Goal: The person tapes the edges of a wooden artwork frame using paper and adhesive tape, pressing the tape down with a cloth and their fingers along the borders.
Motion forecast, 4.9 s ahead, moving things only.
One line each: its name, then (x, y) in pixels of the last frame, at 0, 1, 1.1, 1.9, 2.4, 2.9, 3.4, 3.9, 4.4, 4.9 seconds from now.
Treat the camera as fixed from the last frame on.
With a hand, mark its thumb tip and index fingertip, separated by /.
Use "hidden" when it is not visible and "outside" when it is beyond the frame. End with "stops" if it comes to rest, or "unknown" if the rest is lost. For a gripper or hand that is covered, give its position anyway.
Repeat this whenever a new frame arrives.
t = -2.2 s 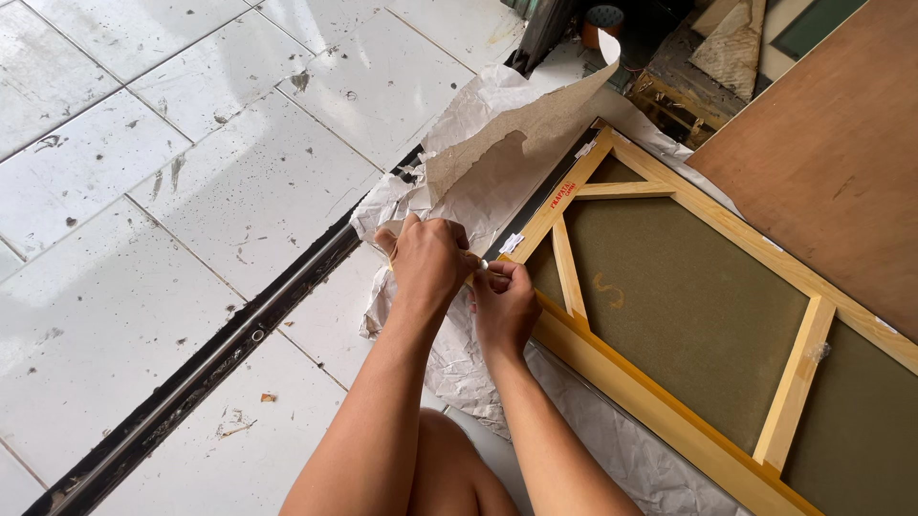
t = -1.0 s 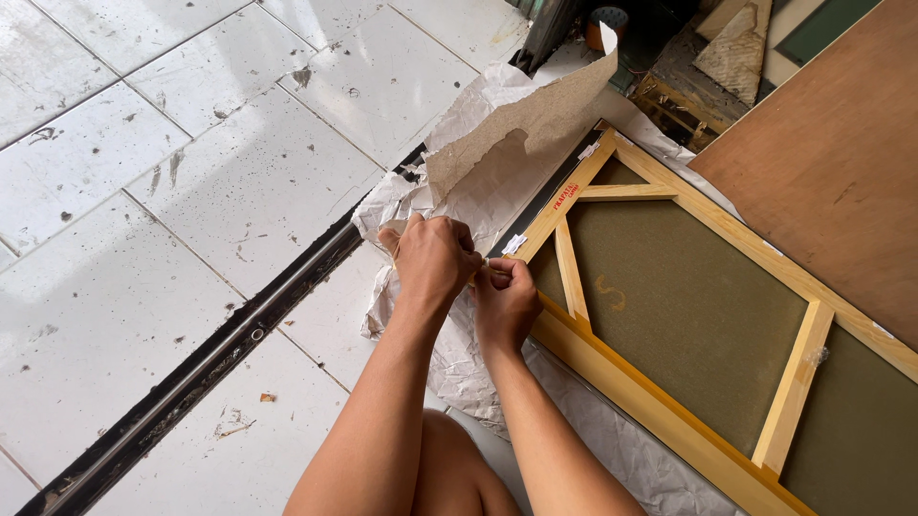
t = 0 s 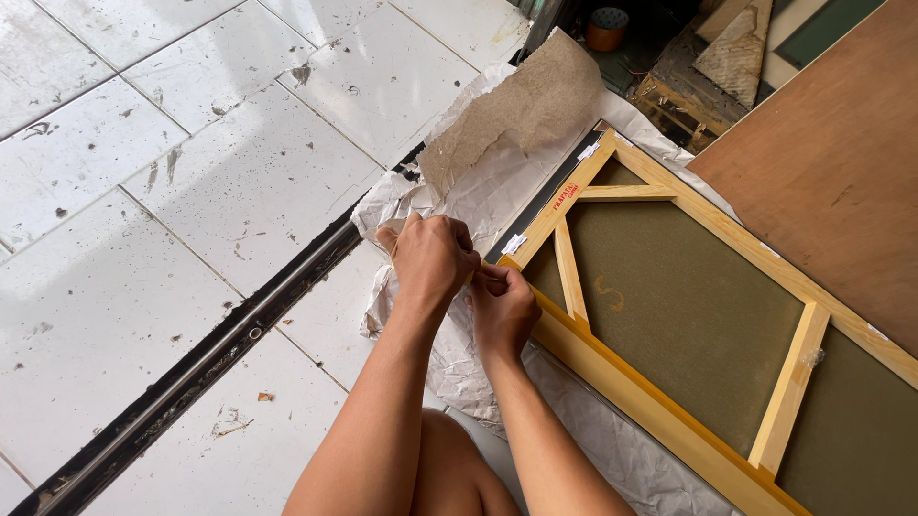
beige masking tape roll with pink core: (394, 261) (362, 256) (372, 269) (381, 276) stops
left hand: (468, 256)/(469, 253) (421, 266)/(429, 259) (433, 280)/(438, 271) (456, 269)/(470, 267) (455, 267)/(460, 244) (461, 295)/(479, 283) (465, 290)/(486, 266) (462, 298)/(485, 277) (492, 268)/(489, 267) (464, 293)/(472, 282)
right hand: (476, 277)/(476, 271) (459, 328)/(462, 308) (460, 331)/(462, 310) (463, 331)/(463, 317) (462, 333)/(462, 317) (465, 331)/(464, 317) (464, 330)/(464, 318) (465, 332)/(463, 320) (472, 329)/(469, 333) (464, 329)/(463, 320)

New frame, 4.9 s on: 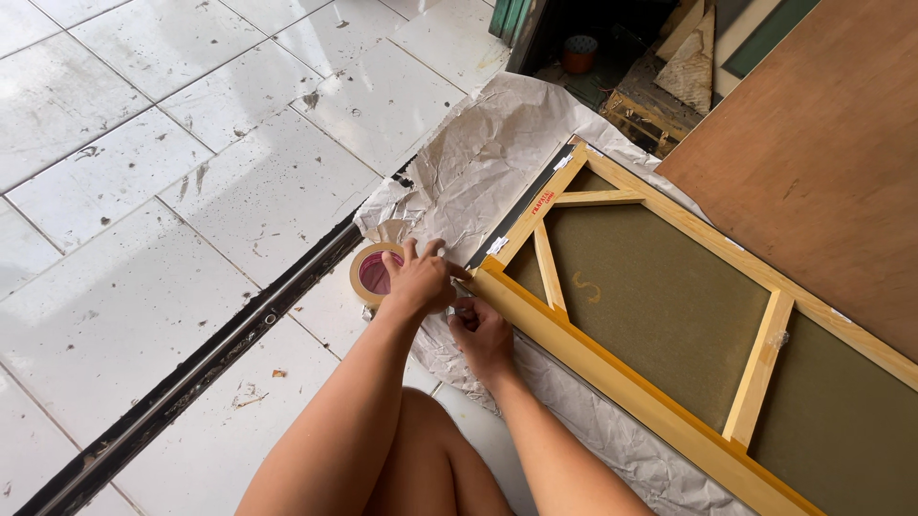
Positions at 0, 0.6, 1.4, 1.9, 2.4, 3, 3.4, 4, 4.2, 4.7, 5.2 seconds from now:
left hand: (452, 289)/(460, 280) (428, 298)/(453, 280) (460, 285)/(468, 280) (460, 278)/(460, 278) (430, 283)/(449, 285) (451, 279)/(460, 272) (454, 279)/(463, 273) (451, 278)/(455, 276) (448, 273)/(453, 274) (446, 245)/(440, 256) (622, 371)/(617, 374)
right hand: (453, 320)/(452, 313) (454, 319)/(455, 305) (456, 316)/(456, 305) (460, 320)/(457, 311) (458, 306)/(459, 302) (467, 279)/(463, 296) (466, 275)/(464, 291) (451, 324)/(445, 340) (485, 306)/(479, 328) (485, 314)/(481, 329) (786, 452)/(780, 475)

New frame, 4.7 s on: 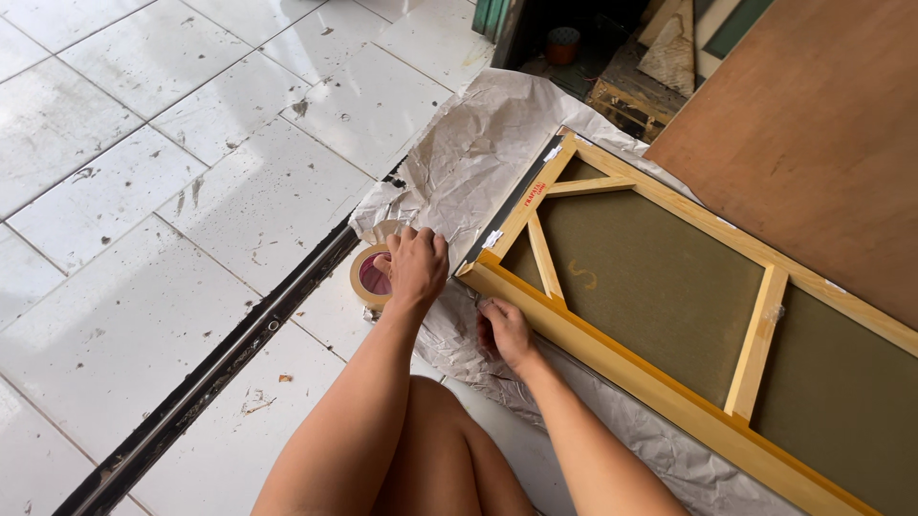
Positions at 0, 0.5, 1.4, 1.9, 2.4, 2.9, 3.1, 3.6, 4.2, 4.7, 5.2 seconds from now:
left hand: (440, 239)/(436, 250) (619, 350)/(614, 354) outside outside outside outside outside outside outside outside outside
right hand: (483, 304)/(480, 319) (784, 420)/(780, 443) outside outside outside outside outside outside outside outside outside

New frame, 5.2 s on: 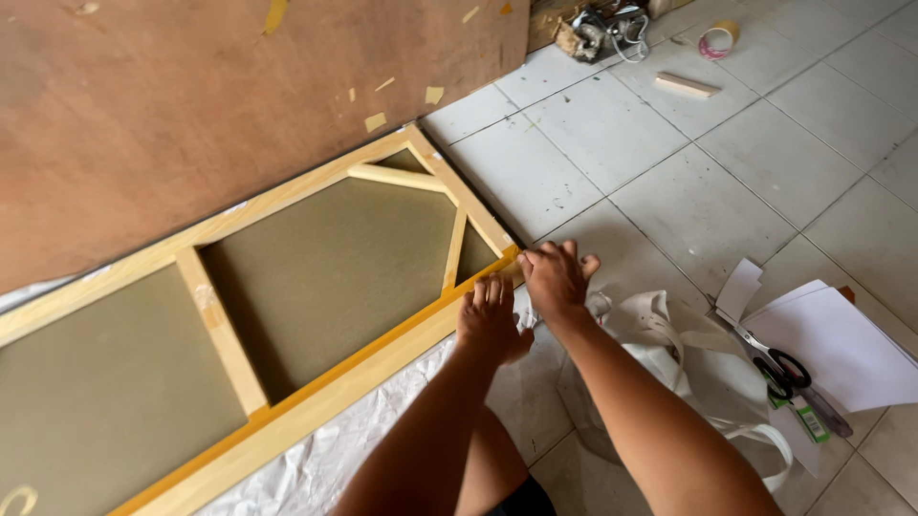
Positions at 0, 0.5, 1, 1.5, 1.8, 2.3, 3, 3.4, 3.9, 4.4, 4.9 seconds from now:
small white cloth: hidden hidden hidden hidden hidden hidden hidden hidden hidden (575, 297) (433, 332)
left hand: (532, 334)/(505, 280) outside outside outside outside outside outside (336, 460)/(342, 440) (565, 434)/(571, 380) (553, 415)/(553, 388) (376, 421)/(333, 378)
right hand: (523, 260)/(527, 262) (258, 410)/(266, 405) outside outside outside (304, 466)/(300, 461) (290, 503)/(290, 483) (347, 428)/(336, 403) (591, 343)/(562, 324) (580, 306)/(585, 311) (438, 374)/(428, 339)

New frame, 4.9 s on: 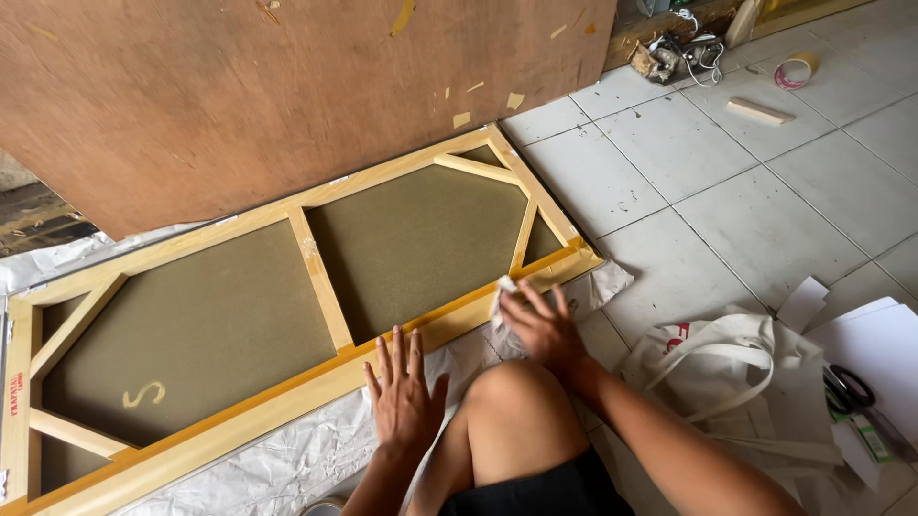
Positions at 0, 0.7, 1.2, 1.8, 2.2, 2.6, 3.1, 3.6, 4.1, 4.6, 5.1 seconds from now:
small white cloth: (505, 304) (508, 292) (447, 318) (236, 420) (401, 341) (385, 369) (195, 458) (470, 317) (487, 326) (253, 449) outside
left hand: (446, 375)/(414, 331) (462, 367)/(429, 323) (283, 460)/(263, 399) (162, 500)/(136, 455) outside/(174, 457) outside/(175, 458) outside/(153, 462) (269, 503)/(251, 450) (240, 513)/(208, 458) outside/(82, 515) outside
right hand: (505, 342)/(498, 311) (523, 322)/(503, 293) (445, 318)/(457, 327) (233, 435)/(235, 435) (411, 353)/(399, 354) (399, 391)/(380, 375) (215, 491)/(197, 474) (468, 333)/(483, 336) (489, 329)/(495, 332) (295, 448)/(249, 450) outside

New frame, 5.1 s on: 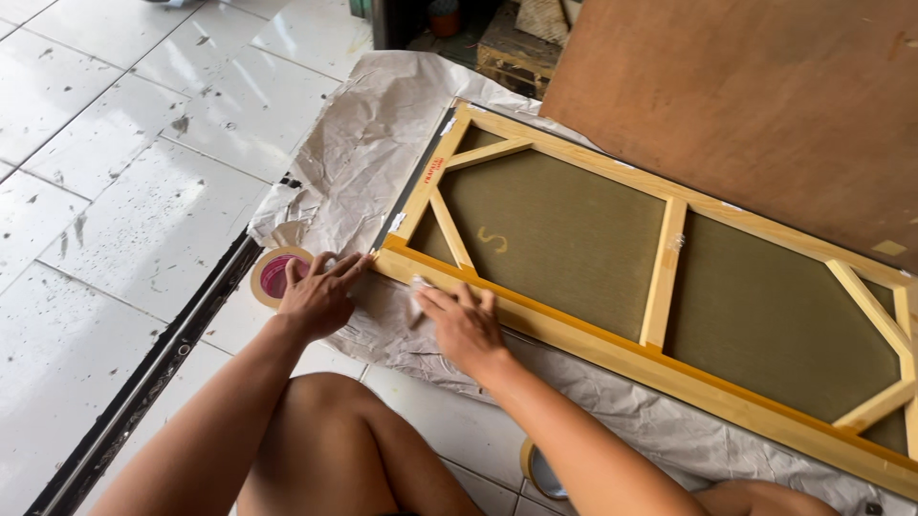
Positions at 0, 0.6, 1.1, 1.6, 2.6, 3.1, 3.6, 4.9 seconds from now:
small white cloth: (419, 294) (398, 286) (425, 300) (382, 275) (487, 305) (421, 263) (613, 347) (698, 380)
left hand: (344, 303)/(367, 260) (342, 294)/(367, 270) (340, 294)/(369, 270) (338, 294)/(369, 272) (348, 289)/(374, 264) (402, 303)/(405, 266) (450, 329)/(461, 281) (552, 387)/(558, 320)
right hand: (445, 319)/(418, 297) (421, 309)/(395, 289) (456, 322)/(425, 301) (409, 304)/(377, 280) (499, 349)/(492, 310) (430, 309)/(415, 269) (632, 399)/(618, 369) (695, 404)/(700, 417)

